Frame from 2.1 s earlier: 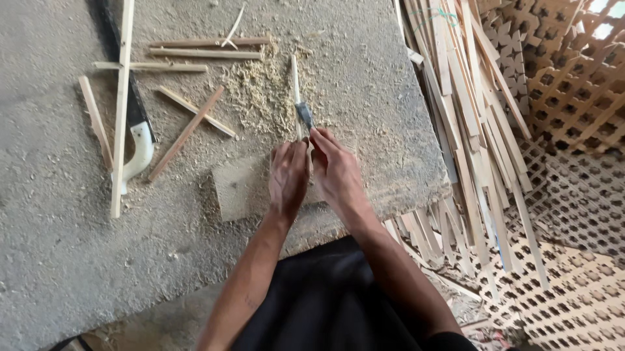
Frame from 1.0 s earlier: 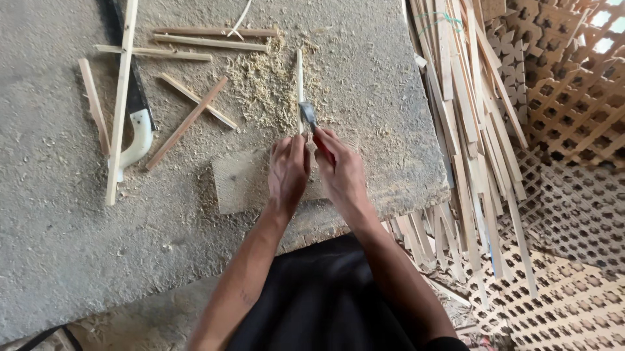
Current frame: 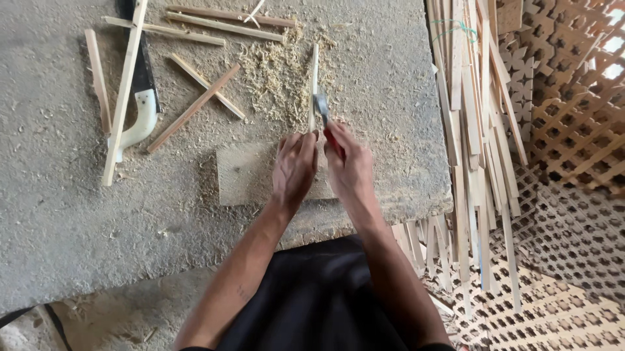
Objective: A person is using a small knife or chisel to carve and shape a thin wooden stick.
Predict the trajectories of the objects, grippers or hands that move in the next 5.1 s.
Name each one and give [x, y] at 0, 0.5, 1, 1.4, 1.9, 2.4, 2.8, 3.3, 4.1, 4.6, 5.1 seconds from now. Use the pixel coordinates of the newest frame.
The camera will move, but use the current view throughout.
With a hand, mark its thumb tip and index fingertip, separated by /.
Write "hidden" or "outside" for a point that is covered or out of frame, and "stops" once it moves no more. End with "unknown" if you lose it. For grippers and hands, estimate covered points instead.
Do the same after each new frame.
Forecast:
red-handled chisel: [326, 127] [327, 128] [325, 116] [326, 115] [325, 108] [327, 98] [327, 93] [326, 98] [328, 92] [326, 90] [326, 87]
right hand: [329, 144]/[327, 123] [327, 148]/[328, 126] [328, 132]/[328, 112] [328, 132]/[328, 113] [326, 126]/[323, 105] [328, 113]/[326, 94] [329, 104]/[327, 87] [331, 111]/[327, 96] [331, 103]/[324, 87] [329, 104]/[325, 86] [330, 96]/[326, 81]

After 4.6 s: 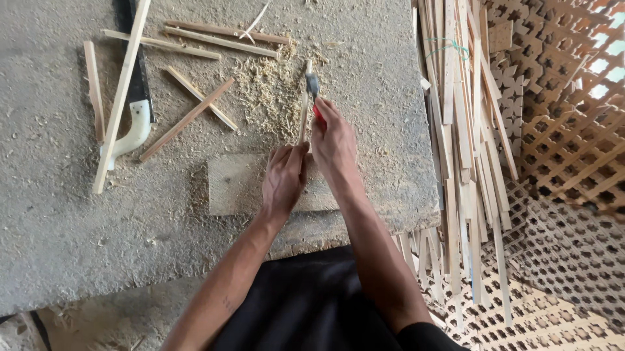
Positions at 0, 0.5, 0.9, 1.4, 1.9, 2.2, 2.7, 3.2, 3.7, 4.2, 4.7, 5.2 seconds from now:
red-handled chisel: [315, 106] [316, 102] [321, 92] [316, 107] [318, 101] [319, 101] [314, 100] [313, 109] [313, 109] [316, 104] stops
right hand: [319, 120]/[315, 102] [319, 111]/[316, 97] [323, 100]/[318, 87] [319, 116]/[316, 103] [322, 110]/[317, 94] [322, 113]/[318, 96] [316, 111]/[313, 95] stops

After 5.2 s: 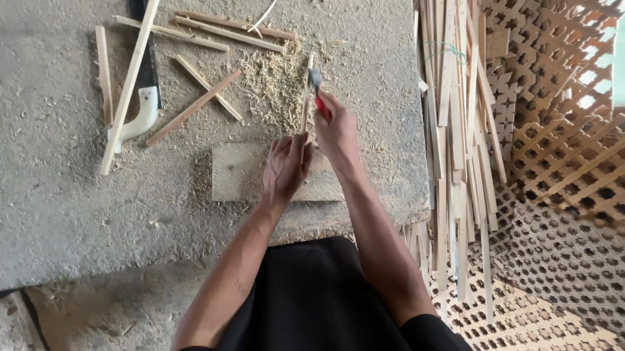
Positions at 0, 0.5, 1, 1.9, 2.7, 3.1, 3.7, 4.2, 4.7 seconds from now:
red-handled chisel: [318, 98] [341, 166] [342, 165] [325, 145] [321, 121] [318, 131] [320, 140] stops
thin pale wooden stick: [306, 101] [314, 108] [321, 111] [317, 104] stops
left hand: [308, 147]/[306, 143] [314, 156]/[307, 143] [322, 164]/[319, 144] [324, 169]/[316, 150] [322, 165]/[314, 148] [318, 160]/[318, 146] [317, 159]/[319, 147] [318, 160]/[321, 147] [318, 164]/[317, 151]
right hand: [319, 109]/[315, 95] [338, 190]/[342, 164] [337, 193]/[340, 161] [329, 160]/[329, 144] [323, 133]/[324, 118] [320, 146]/[317, 129] [321, 156]/[318, 138] [322, 151]/[319, 133] [325, 150]/[323, 134]

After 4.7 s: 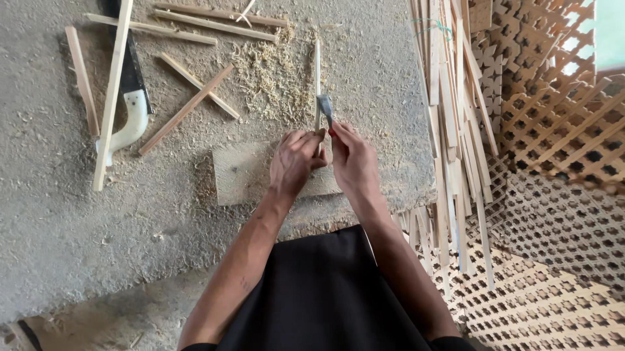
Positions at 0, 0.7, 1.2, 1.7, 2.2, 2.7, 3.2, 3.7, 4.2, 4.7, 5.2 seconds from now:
red-handled chisel: [330, 128] [331, 127] [331, 124] [328, 114] [324, 126] [322, 109] [328, 124] [327, 119] [323, 100] [323, 117] [323, 107]
right hand: [335, 141]/[330, 124] [336, 141]/[332, 126] [334, 137]/[331, 120] [328, 127]/[326, 109] [323, 142]/[319, 123] [326, 125]/[321, 107] [333, 138]/[331, 123] [328, 130]/[326, 116] [325, 112]/[322, 94] [327, 129]/[324, 112] [325, 118]/[322, 101]

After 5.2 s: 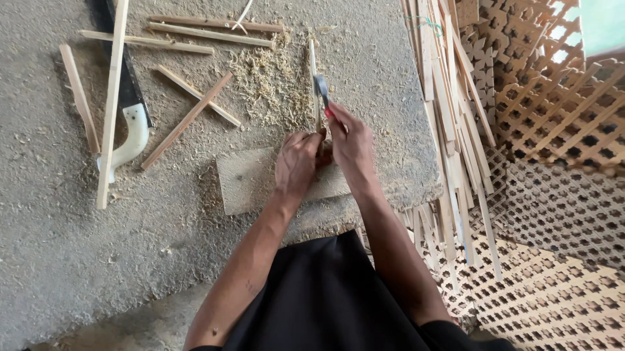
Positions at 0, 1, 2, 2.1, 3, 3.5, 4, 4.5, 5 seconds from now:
red-handled chisel: [327, 109] [328, 115] [328, 119] [329, 116] [332, 125] [357, 159] [353, 164] [341, 146] [340, 145]
thin pale wooden stick: [315, 93] [316, 94] [316, 94] [317, 92] [319, 94] [324, 103] stops
left hand: [322, 150]/[316, 145] [325, 153]/[320, 142] [325, 153]/[316, 147] [326, 154]/[317, 147] [331, 154]/[326, 136] [333, 162]/[333, 139] [336, 162]/[334, 139] [330, 165]/[324, 152] [331, 165]/[321, 150]
right hand: [330, 120]/[325, 103] [331, 126]/[327, 110] [333, 131]/[328, 115] [331, 126]/[327, 110] [335, 136]/[329, 119] [356, 182]/[362, 155] [355, 186]/[358, 159] [346, 161]/[344, 142] [346, 161]/[341, 144]

